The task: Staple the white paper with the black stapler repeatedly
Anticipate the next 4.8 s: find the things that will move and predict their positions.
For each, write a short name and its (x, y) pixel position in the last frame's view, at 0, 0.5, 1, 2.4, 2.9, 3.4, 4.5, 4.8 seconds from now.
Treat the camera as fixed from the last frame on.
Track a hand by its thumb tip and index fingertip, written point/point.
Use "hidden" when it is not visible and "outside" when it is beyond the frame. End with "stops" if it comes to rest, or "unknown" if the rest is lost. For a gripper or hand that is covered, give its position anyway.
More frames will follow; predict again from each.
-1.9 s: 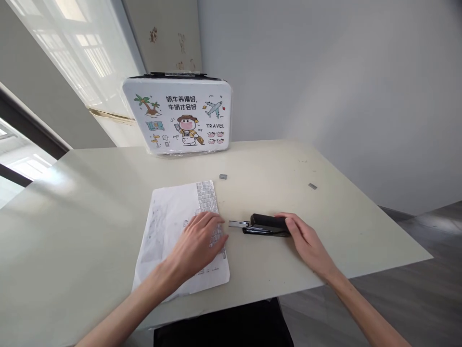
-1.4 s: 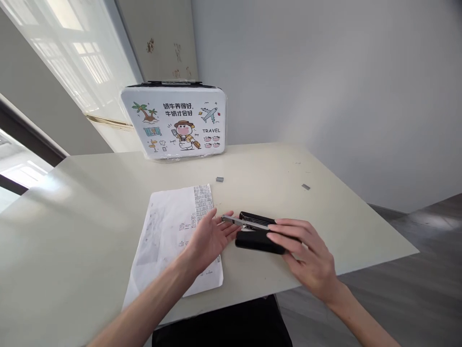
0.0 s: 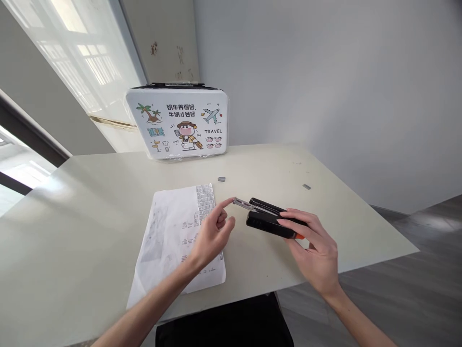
black stapler with orange button: (274, 219) (248, 192) (228, 180) (194, 180) stops
white printed paper: (180, 238) (180, 238) (180, 238) (180, 238) (238, 241) (275, 212) (279, 215) (279, 215)
small strip of staples: hidden hidden hidden (201, 225) (208, 207) (213, 212) (313, 194) (311, 197)
left hand: (236, 221)/(236, 201) (216, 208)/(219, 207) (200, 208)/(202, 208) (203, 212)/(210, 213) (208, 196)/(206, 203) (209, 198)/(220, 200) (214, 203)/(227, 209) (200, 201)/(195, 215)
right hand: (290, 232)/(277, 223) (249, 196)/(252, 187) (230, 185)/(232, 177) (198, 182)/(194, 174) (245, 222)/(236, 208) (268, 198)/(261, 185) (311, 194)/(313, 193) (284, 213)/(281, 209)

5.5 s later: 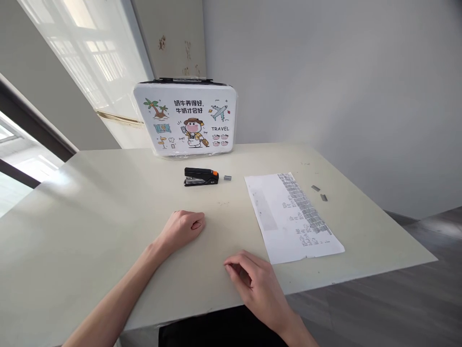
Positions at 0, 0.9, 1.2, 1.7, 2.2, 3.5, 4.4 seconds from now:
black stapler with orange button: (201, 176) (201, 176) (201, 176) (200, 177) (250, 201) (275, 222) (275, 221)
white printed paper: (289, 216) (280, 225) (226, 251) (197, 261) (186, 237) stops
left hand: (197, 227)/(189, 225) (195, 223)/(189, 225) (211, 217)/(209, 218) (204, 226)/(205, 207) (193, 216)/(200, 205) (259, 228)/(257, 222) (230, 176)/(229, 178)
right hand: (230, 268)/(225, 273) (289, 236)/(286, 210) (242, 260)/(242, 224) (204, 182)/(202, 170) (256, 204)/(256, 198) (294, 213)/(282, 207) (277, 226)/(275, 212)

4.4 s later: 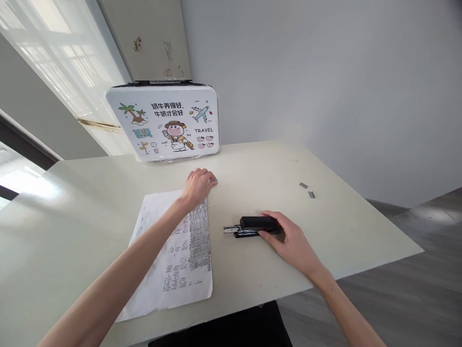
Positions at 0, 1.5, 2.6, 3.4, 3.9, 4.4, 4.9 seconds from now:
black stapler with orange button: (258, 227) (259, 227) (258, 228) (258, 230) (258, 231) (252, 246) (243, 256)
white printed paper: (170, 249) (170, 249) (170, 249) (170, 249) (170, 249) (169, 248) (175, 263)
longer strip of staples: hidden (218, 215) (229, 229) (233, 234) hidden hidden hidden
left hand: (216, 181)/(215, 182) (218, 206)/(226, 207) (229, 234)/(240, 211) (233, 237)/(232, 235) (248, 237)/(243, 227) (185, 325)/(198, 275) (163, 326)/(214, 293)
right hand: (262, 230)/(261, 215) (262, 230)/(261, 217) (262, 230)/(262, 218) (265, 230)/(260, 221) (266, 232)/(261, 224) (259, 245)/(255, 237) (251, 228)/(242, 225)

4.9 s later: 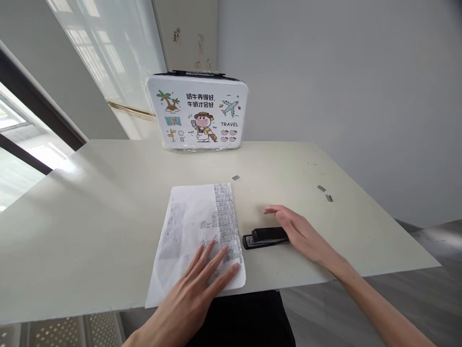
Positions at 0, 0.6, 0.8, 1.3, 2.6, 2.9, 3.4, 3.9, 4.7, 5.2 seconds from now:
black stapler with orange button: (269, 237) (271, 236) (270, 237) (268, 236) (274, 236) (269, 237) (284, 230) (317, 220) (256, 194) (227, 192)
white printed paper: (199, 239) (211, 223) (211, 223) (214, 223) (215, 222) (212, 223) (205, 224) (265, 234) (298, 209) (298, 209)
left hand: (190, 288)/(238, 266) (214, 266)/(254, 253) (217, 266)/(255, 254) (223, 264)/(258, 253) (225, 265)/(260, 255) (223, 264)/(254, 256) (194, 248)/(203, 222) (252, 271)/(258, 236) (216, 183)/(218, 184) (197, 176)/(201, 180)
right hand: (276, 214)/(264, 213) (249, 205)/(240, 211) (246, 208)/(238, 211) (242, 211)/(237, 209) (234, 220)/(233, 207) (248, 212)/(239, 202) (284, 235)/(279, 227) (314, 222)/(317, 216) (255, 198)/(257, 194) (234, 181)/(228, 185)

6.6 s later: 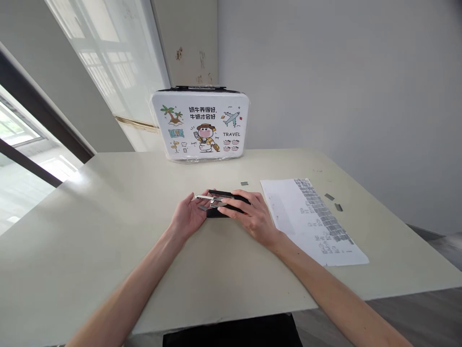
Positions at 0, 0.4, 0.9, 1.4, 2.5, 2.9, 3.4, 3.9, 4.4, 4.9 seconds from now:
black stapler with orange button: (227, 204) (236, 194) (235, 192) (208, 180) stops
longer strip of staples: hidden hidden (202, 205) (203, 207) (343, 204) (347, 208) (352, 213) stops
left hand: (198, 193)/(208, 192) (204, 196)/(206, 184) (208, 193)/(211, 192) (192, 191)/(208, 188) (203, 191)/(212, 193) (209, 192)/(210, 197) (214, 196)/(200, 209) (214, 194)/(204, 205) stops
right hand: (234, 210)/(218, 211) (239, 199)/(235, 190) (234, 196)/(234, 186) (209, 184)/(207, 174) (343, 204)/(344, 204) (334, 215)/(333, 211) (225, 221)/(226, 228) (223, 225)/(225, 231) stops

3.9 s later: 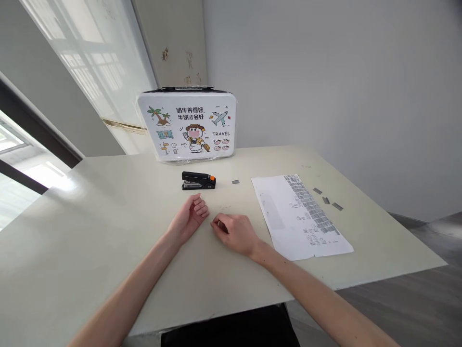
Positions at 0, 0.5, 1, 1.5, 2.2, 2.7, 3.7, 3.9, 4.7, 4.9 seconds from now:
black stapler with orange button: (199, 180) (199, 180) (199, 180) (199, 180) (199, 180) (199, 180) (199, 182) (218, 182) (279, 226) (278, 225)
white printed paper: (297, 215) (297, 215) (297, 215) (297, 215) (261, 255) (194, 252) stops
left hand: (204, 195)/(193, 206) (204, 195)/(194, 205) (204, 195)/(194, 205) (204, 196)/(195, 207) (222, 210)/(217, 219) (206, 214)/(211, 209) (197, 210)/(202, 209) (198, 212)/(202, 210) (202, 212)/(203, 209) (202, 211)/(204, 207)
right hand: (214, 225)/(216, 230) (214, 225)/(216, 231) (215, 225)/(217, 231) (255, 208)/(250, 208) (252, 251)/(254, 219) (185, 244)/(197, 215) (201, 185)/(200, 178) (221, 187)/(222, 179) (295, 218)/(282, 215) (300, 213)/(288, 213)

